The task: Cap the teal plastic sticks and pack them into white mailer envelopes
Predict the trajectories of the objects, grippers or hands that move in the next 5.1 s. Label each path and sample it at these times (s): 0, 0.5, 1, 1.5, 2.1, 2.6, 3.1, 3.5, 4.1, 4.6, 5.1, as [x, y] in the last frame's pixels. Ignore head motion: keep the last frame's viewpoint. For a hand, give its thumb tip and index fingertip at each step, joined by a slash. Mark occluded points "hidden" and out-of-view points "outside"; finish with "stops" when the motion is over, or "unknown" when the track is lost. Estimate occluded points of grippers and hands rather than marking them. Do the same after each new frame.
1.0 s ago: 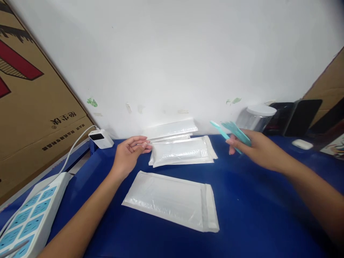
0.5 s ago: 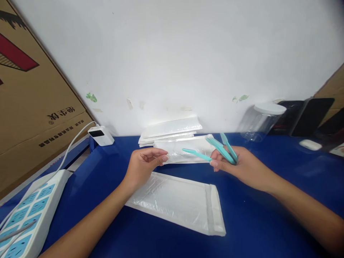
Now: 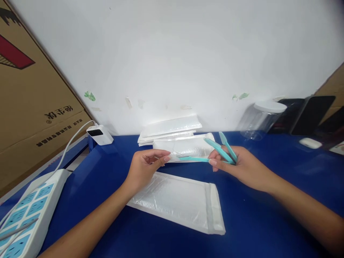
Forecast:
bunch of teal plastic sticks: [217, 152] [219, 152] [216, 157] [207, 173] [218, 172] [217, 187] [215, 184] [214, 183] [209, 172] [204, 172] [192, 138]
white bubble mailer envelope: [177, 201] [177, 201] [177, 201] [177, 201] [180, 200] [176, 196] [176, 195] [172, 188] [173, 188] [165, 182] [166, 169]
left hand: [170, 158]/[170, 155] [169, 155]/[168, 157] [177, 163]/[177, 164] [184, 174]/[184, 172] [186, 230]/[189, 174] [189, 214]/[182, 176] [178, 168]/[175, 179] [175, 161]/[175, 170] [189, 213]/[186, 157] [186, 187]/[186, 154] [186, 155]/[164, 135]
right hand: [209, 161]/[213, 166] [209, 163]/[212, 164] [206, 167]/[210, 169] [202, 183]/[205, 187] [214, 180]/[218, 184] [222, 184]/[231, 201] unknown

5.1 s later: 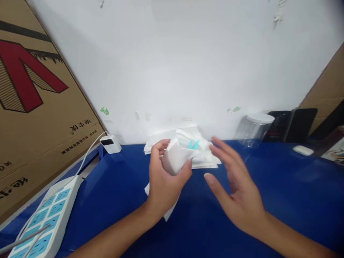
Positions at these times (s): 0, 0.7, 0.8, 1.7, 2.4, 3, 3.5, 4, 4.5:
white bubble mailer envelope: [173, 169] [194, 162] [195, 167] [174, 154] [186, 158] [186, 158] stops
left hand: [189, 159]/[170, 143] [185, 159]/[188, 155] [185, 156]/[189, 154] [167, 143]/[169, 148] [191, 162]/[190, 157] [183, 169]/[184, 156] [196, 181]/[196, 179] [198, 183]/[203, 181] [198, 185]/[203, 182]
right hand: [209, 174]/[210, 149] [201, 170]/[200, 171] [200, 172]/[197, 172] [200, 172]/[193, 159] [211, 157]/[211, 150] [206, 162]/[204, 148] [212, 159]/[209, 154] [203, 177]/[192, 169] [203, 178]/[191, 171]

